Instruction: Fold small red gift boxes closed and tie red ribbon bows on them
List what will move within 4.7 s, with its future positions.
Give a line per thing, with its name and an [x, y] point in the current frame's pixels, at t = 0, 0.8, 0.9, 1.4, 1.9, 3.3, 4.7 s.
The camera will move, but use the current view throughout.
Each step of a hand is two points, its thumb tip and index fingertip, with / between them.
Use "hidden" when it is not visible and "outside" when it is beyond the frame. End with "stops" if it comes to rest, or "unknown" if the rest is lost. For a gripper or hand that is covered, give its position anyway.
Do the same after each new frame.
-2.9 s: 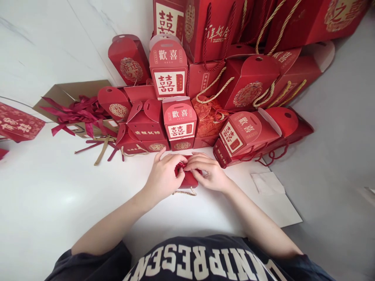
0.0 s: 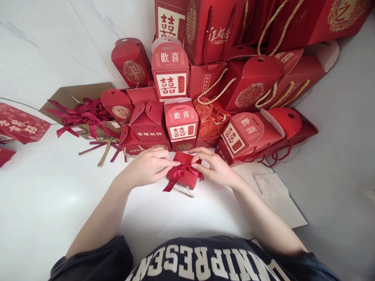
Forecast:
left hand: [170, 166]/[180, 165] [180, 166]/[174, 169] [179, 162]/[171, 169] [180, 157]/[169, 165] [177, 163]/[171, 166] [179, 161]/[172, 172] [180, 172]/[171, 174]
right hand: [194, 165]/[194, 168] [193, 163]/[195, 170] [192, 164]/[195, 171] [194, 163]/[196, 170] [196, 163]/[197, 168] [205, 165]/[210, 176] [198, 162]/[200, 168]

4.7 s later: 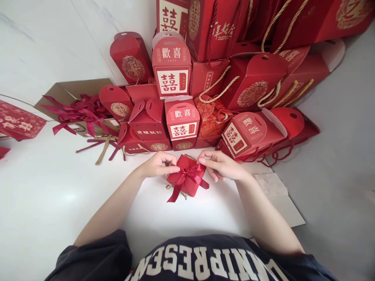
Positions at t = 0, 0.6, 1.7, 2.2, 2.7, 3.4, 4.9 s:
small red gift box with gold cord handle: [186, 176] [186, 178] [151, 180] [81, 190] outside stops
red satin ribbon bow: [186, 173] [184, 175] [147, 175] [71, 184] outside stops
small red gift box with rounded flaps: [148, 122] [148, 122] [148, 122] [148, 122] [148, 122] [115, 127] [183, 172]
left hand: [180, 171]/[171, 173] [177, 181]/[168, 173] [154, 190]/[138, 163] unknown
right hand: [199, 161]/[200, 168] [200, 175]/[203, 179] [207, 157]/[205, 157] [204, 159]/[201, 158] [197, 161]/[196, 161] [198, 160]/[196, 161] [192, 183]/[189, 175]

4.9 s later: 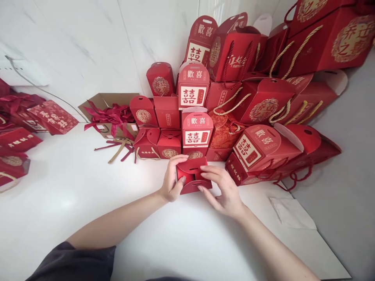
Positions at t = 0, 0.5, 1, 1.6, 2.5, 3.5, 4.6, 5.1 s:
small red gift box with rounded flaps: [193, 175] [190, 168] [190, 168] [190, 168] [198, 167] stops
long red satin ribbon: hidden hidden hidden [97, 93] [194, 200] [220, 215] [200, 191] [198, 194]
left hand: [185, 178]/[186, 161] [153, 138]/[153, 135] unknown
right hand: [202, 190]/[199, 178] [199, 179]/[196, 162] [200, 177]/[200, 160] [200, 176]/[200, 160] [209, 192]/[201, 190] [220, 159]/[213, 160] [217, 165]/[215, 167] [216, 165]/[213, 165]

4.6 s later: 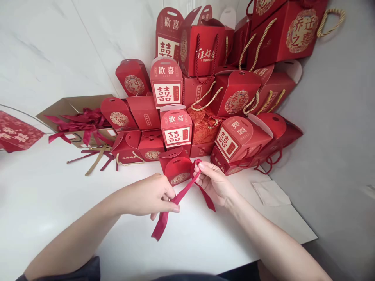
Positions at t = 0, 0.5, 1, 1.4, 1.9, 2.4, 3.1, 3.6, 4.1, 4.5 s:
small red gift box with rounded flaps: [176, 168] [176, 168] [176, 168] [176, 168] [181, 169] [184, 173] [184, 174] [186, 177] [190, 183] [189, 183]
long red satin ribbon: [184, 191] [183, 195] [187, 205] [177, 213] [170, 212] [170, 212] [181, 210] [186, 215] stops
left hand: [179, 210]/[163, 214] [172, 227]/[149, 227] outside [159, 218]/[157, 205] [175, 164]/[178, 168] [186, 171]/[189, 167] [184, 162]/[182, 168] [178, 170]/[184, 157] [180, 164]/[169, 174] [180, 167]/[178, 172]
right hand: [198, 163]/[197, 165] [198, 163]/[196, 163] [199, 158]/[198, 157] [206, 155]/[205, 157] [192, 167]/[193, 181] [192, 169]/[196, 183] [201, 165]/[200, 157] [195, 173]/[187, 168] [197, 167]/[191, 172] [194, 167]/[189, 173]

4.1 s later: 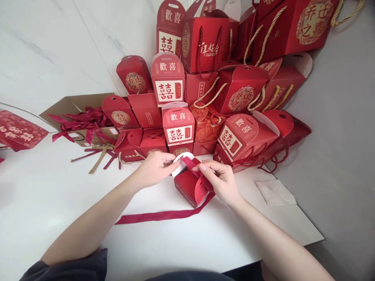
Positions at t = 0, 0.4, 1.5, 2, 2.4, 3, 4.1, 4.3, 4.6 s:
small red gift box with rounded flaps: [192, 183] [192, 183] [191, 183] [176, 183] stops
long red satin ribbon: [189, 213] [188, 213] [197, 211] [194, 190] [187, 173] [170, 181] [177, 169] stops
left hand: [182, 163]/[171, 173] [182, 166]/[180, 171] [165, 144]/[164, 146] [156, 140]/[156, 144] [147, 137]/[146, 141] [122, 112]/[119, 122] [186, 152]/[178, 151] [189, 153]/[178, 151] [186, 144]/[176, 144]
right hand: [199, 166]/[193, 171] [197, 166]/[191, 172] [204, 167]/[197, 163] [167, 230]/[158, 215] [208, 219]/[198, 200] [251, 118]/[231, 87] [193, 145]/[195, 144] [192, 147]/[191, 143] [194, 132]/[185, 126]

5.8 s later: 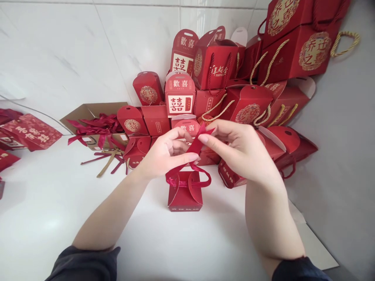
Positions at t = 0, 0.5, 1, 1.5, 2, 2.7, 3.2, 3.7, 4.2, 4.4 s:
small red gift box with rounded flaps: [185, 192] [190, 194] [196, 195] [198, 195] [198, 196] [196, 196] [197, 196] [198, 196] [195, 201] [197, 199]
long red satin ribbon: [189, 165] [213, 151] [213, 150] [196, 156] [200, 179] [200, 177] [209, 185] [190, 196] [174, 198] [184, 193]
left hand: [198, 157]/[191, 146] [194, 188]/[198, 184] [197, 193]/[201, 190] [200, 194]/[201, 193] [199, 194]/[197, 194] [199, 193]/[198, 193] [200, 189]/[201, 192] [201, 191]/[200, 195] [201, 191]/[195, 191] [200, 194]/[196, 197]
right hand: [202, 137]/[203, 144] [233, 122]/[233, 128] [226, 123]/[225, 129] [208, 132]/[201, 122] [211, 188]/[206, 183] [199, 184]/[195, 182] [227, 183]/[227, 183] [152, 220]/[154, 228] [186, 184]/[185, 186] [203, 174]/[202, 181]

